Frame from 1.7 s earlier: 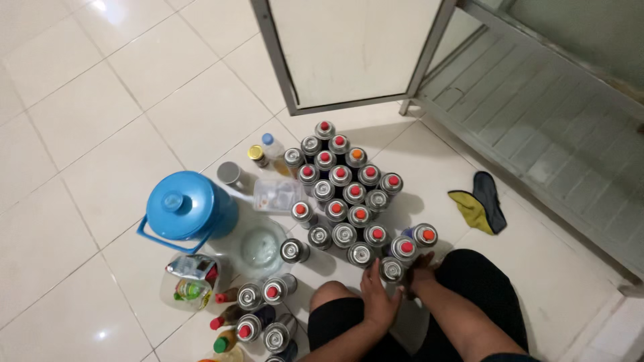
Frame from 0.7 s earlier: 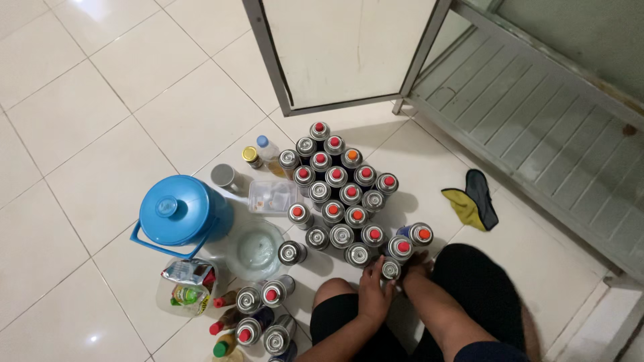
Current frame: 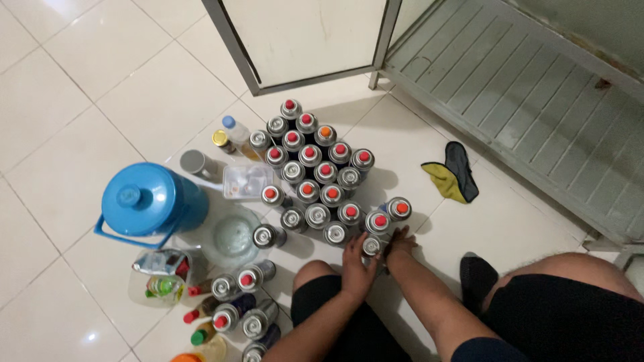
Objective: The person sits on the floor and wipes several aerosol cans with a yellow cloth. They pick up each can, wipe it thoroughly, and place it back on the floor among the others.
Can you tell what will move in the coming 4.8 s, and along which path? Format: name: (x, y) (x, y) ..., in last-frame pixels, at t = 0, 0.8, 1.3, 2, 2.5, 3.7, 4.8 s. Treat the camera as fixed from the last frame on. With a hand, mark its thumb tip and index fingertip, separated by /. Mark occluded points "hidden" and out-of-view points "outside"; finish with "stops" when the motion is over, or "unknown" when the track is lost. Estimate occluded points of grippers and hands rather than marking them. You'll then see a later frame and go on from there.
black gas canister with uncapped silver top: (372, 247) (371, 251) (372, 254) (373, 250) (373, 249) (379, 261) (413, 283)
yellow and dark gray cloth: (452, 175) (452, 175) (452, 175) (452, 175) (453, 182) (402, 244) (425, 254)
left hand: (377, 256)/(364, 233) (378, 258)/(367, 236) (381, 259)/(369, 239) (384, 256)/(369, 234) (380, 256)/(366, 235) (388, 265)/(373, 245) (446, 284)/(394, 221)
right hand: (385, 271)/(397, 228) (388, 274)/(400, 231) (397, 273)/(400, 234) (427, 230)/(424, 229) (442, 205)/(444, 185) (399, 236)/(389, 227) (416, 260)/(409, 243)

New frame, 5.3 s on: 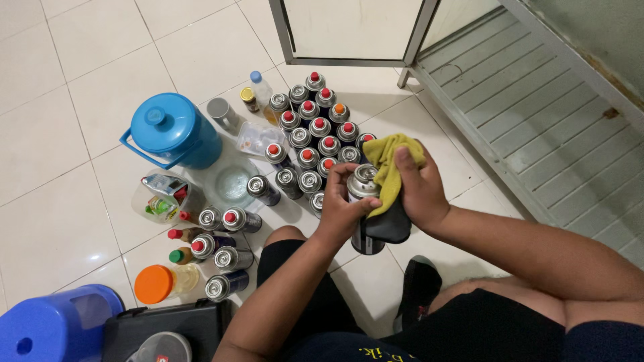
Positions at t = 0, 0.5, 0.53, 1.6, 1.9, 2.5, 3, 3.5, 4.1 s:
black gas canister with uncapped silver top: (365, 206) (359, 187) (356, 184) (355, 156) (346, 168) (339, 179) (334, 183) (330, 192) (312, 182)
yellow and dark gray cloth: (389, 184) (376, 183) (374, 182) (370, 169) (364, 170) (349, 216) (355, 217) (368, 205) (364, 211)
left hand: (378, 201)/(357, 168) (368, 186)/(354, 158) (365, 184)/(352, 157) (349, 147)/(334, 111) (366, 170)/(338, 140) (330, 173)/(309, 133) (341, 200)/(303, 137) (351, 209)/(288, 165) (322, 192)/(268, 156)
right hand: (404, 150)/(388, 150) (376, 179)/(378, 140) (371, 185)/(375, 142) (361, 170)/(383, 117) (364, 188)/(368, 139) (345, 208)/(350, 153) (360, 191)/(342, 176) (362, 166)/(352, 164) (365, 169)/(342, 183)

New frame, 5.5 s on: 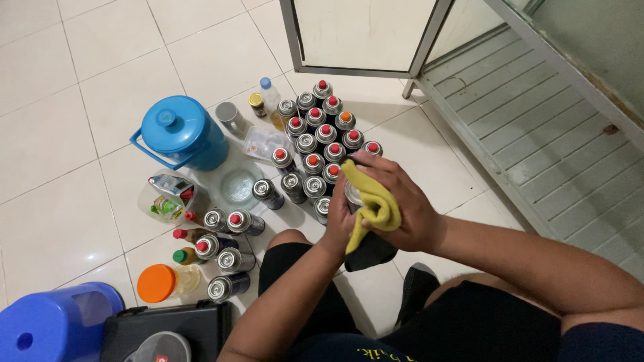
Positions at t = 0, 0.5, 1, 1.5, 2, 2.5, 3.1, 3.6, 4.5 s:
black gas canister with uncapped silver top: (355, 201) (353, 211) (353, 222) (351, 212) (351, 206) (348, 214) (347, 204) (360, 226) (341, 215)
yellow and dark gray cloth: (372, 213) (378, 223) (379, 228) (381, 204) (375, 210) (367, 235) (379, 218) (391, 229) (376, 224)
left hand: (376, 205)/(363, 168) (384, 225)/(337, 152) (381, 231)/(341, 184) (385, 221)/(341, 184) (366, 216)/(339, 162) (353, 238)/(352, 175) (342, 219)/(334, 179) (380, 269)/(358, 197) (336, 241)/(320, 184)
right hand: (363, 218)/(362, 167) (361, 233)/(358, 194) (375, 229)/(360, 197) (378, 185)/(382, 158) (369, 218)/(361, 187) (356, 247)/(346, 205) (361, 229)/(367, 176) (384, 240)/(360, 176) (364, 243)/(351, 212)

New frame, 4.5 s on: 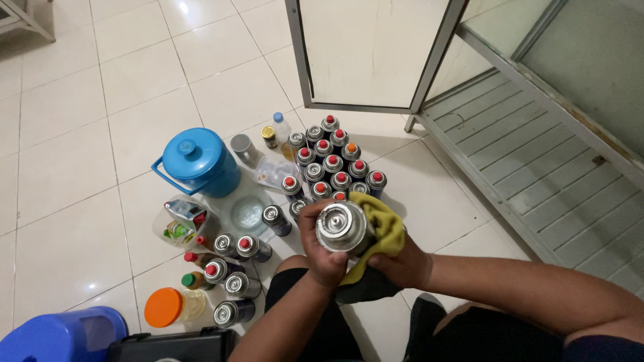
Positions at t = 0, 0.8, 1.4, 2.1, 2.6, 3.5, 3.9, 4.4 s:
black gas canister with uncapped silver top: (347, 233) (360, 255) (345, 242) (345, 240) (344, 223) (362, 217) (351, 210) (352, 216)
yellow and dark gray cloth: (379, 244) (404, 250) (401, 249) (401, 253) (390, 245) (382, 232) (374, 242) (371, 232)
left hand: (342, 256)/(328, 204) (375, 294)/(335, 234) (351, 271)/(320, 219) (350, 274)/(323, 214) (335, 233)/(317, 196) (353, 228)/(353, 191) (324, 198)/(326, 183) (348, 226)/(360, 201)
right hand: (367, 262)/(356, 233) (363, 222)/(347, 237) (372, 213)/(356, 220) (370, 209)/(360, 221) (372, 208)/(357, 207) (386, 185)/(361, 179) (361, 230)/(356, 215) (356, 241)/(371, 181)

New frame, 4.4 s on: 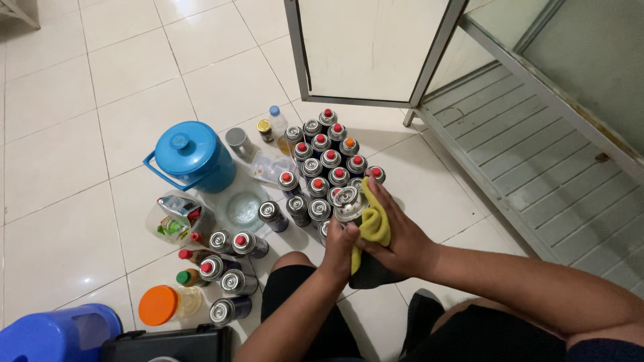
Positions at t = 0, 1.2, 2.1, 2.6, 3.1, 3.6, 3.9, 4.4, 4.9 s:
black gas canister with uncapped silver top: (352, 216) (326, 219) (339, 230) (319, 222) (337, 259) (317, 249) (322, 249) (338, 235) (326, 217)
yellow and dark gray cloth: (372, 233) (349, 285) (365, 296) (378, 256) (391, 255) (400, 265) (392, 283) (367, 217) (353, 263)
left hand: (348, 227)/(361, 201) (276, 195)/(326, 191) (301, 199)/(348, 214) (292, 233)/(303, 196) (361, 307)/(311, 242) (305, 296)/(282, 222) (294, 290)/(282, 219) (303, 225)/(320, 198) (320, 213)/(315, 196)
right hand: (357, 242)/(372, 181) (351, 282)/(330, 282) (362, 300)/(352, 283) (383, 206)/(357, 219) (378, 204)/(357, 221) (364, 268)/(368, 263) (361, 264)/(347, 244) (373, 213)/(349, 208) (355, 292)/(336, 255)

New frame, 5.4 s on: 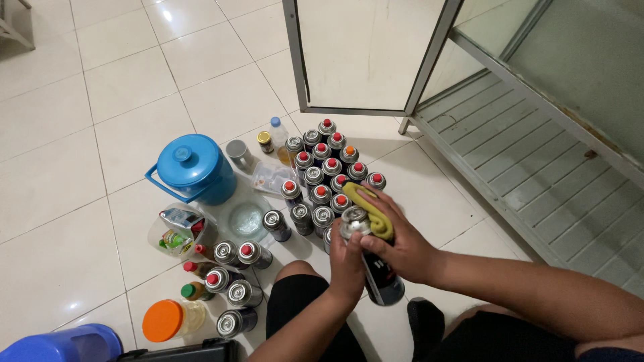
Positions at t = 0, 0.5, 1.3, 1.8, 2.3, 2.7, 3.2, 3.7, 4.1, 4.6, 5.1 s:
black gas canister with uncapped silver top: (372, 257) (342, 230) (362, 222) (384, 206) (418, 187) (438, 164) (440, 146) (431, 203) (429, 236) (441, 207) (449, 210)
yellow and dark gray cloth: (372, 213) (365, 228) (381, 208) (411, 213) (444, 190) (463, 167) (464, 154) (454, 200) (449, 232) (467, 205) (469, 193)
left hand: (355, 232)/(360, 218) (302, 213)/(331, 196) (346, 220)/(349, 182) (379, 205)/(378, 169) (426, 187)/(415, 147) (451, 170)/(414, 126) (443, 151)/(418, 123) (452, 219)/(411, 181) (463, 257)/(417, 201) (471, 230)/(420, 192) (462, 226)/(420, 191)
right hand: (362, 244)/(361, 192) (348, 271)/(354, 206) (361, 247)/(377, 181) (383, 257)/(402, 183) (414, 225)/(429, 165) (433, 189)/(448, 140) (431, 179)/(481, 132) (459, 211)/(456, 173) (457, 228)/(440, 205) (475, 221)/(463, 180) (474, 221)/(463, 170)

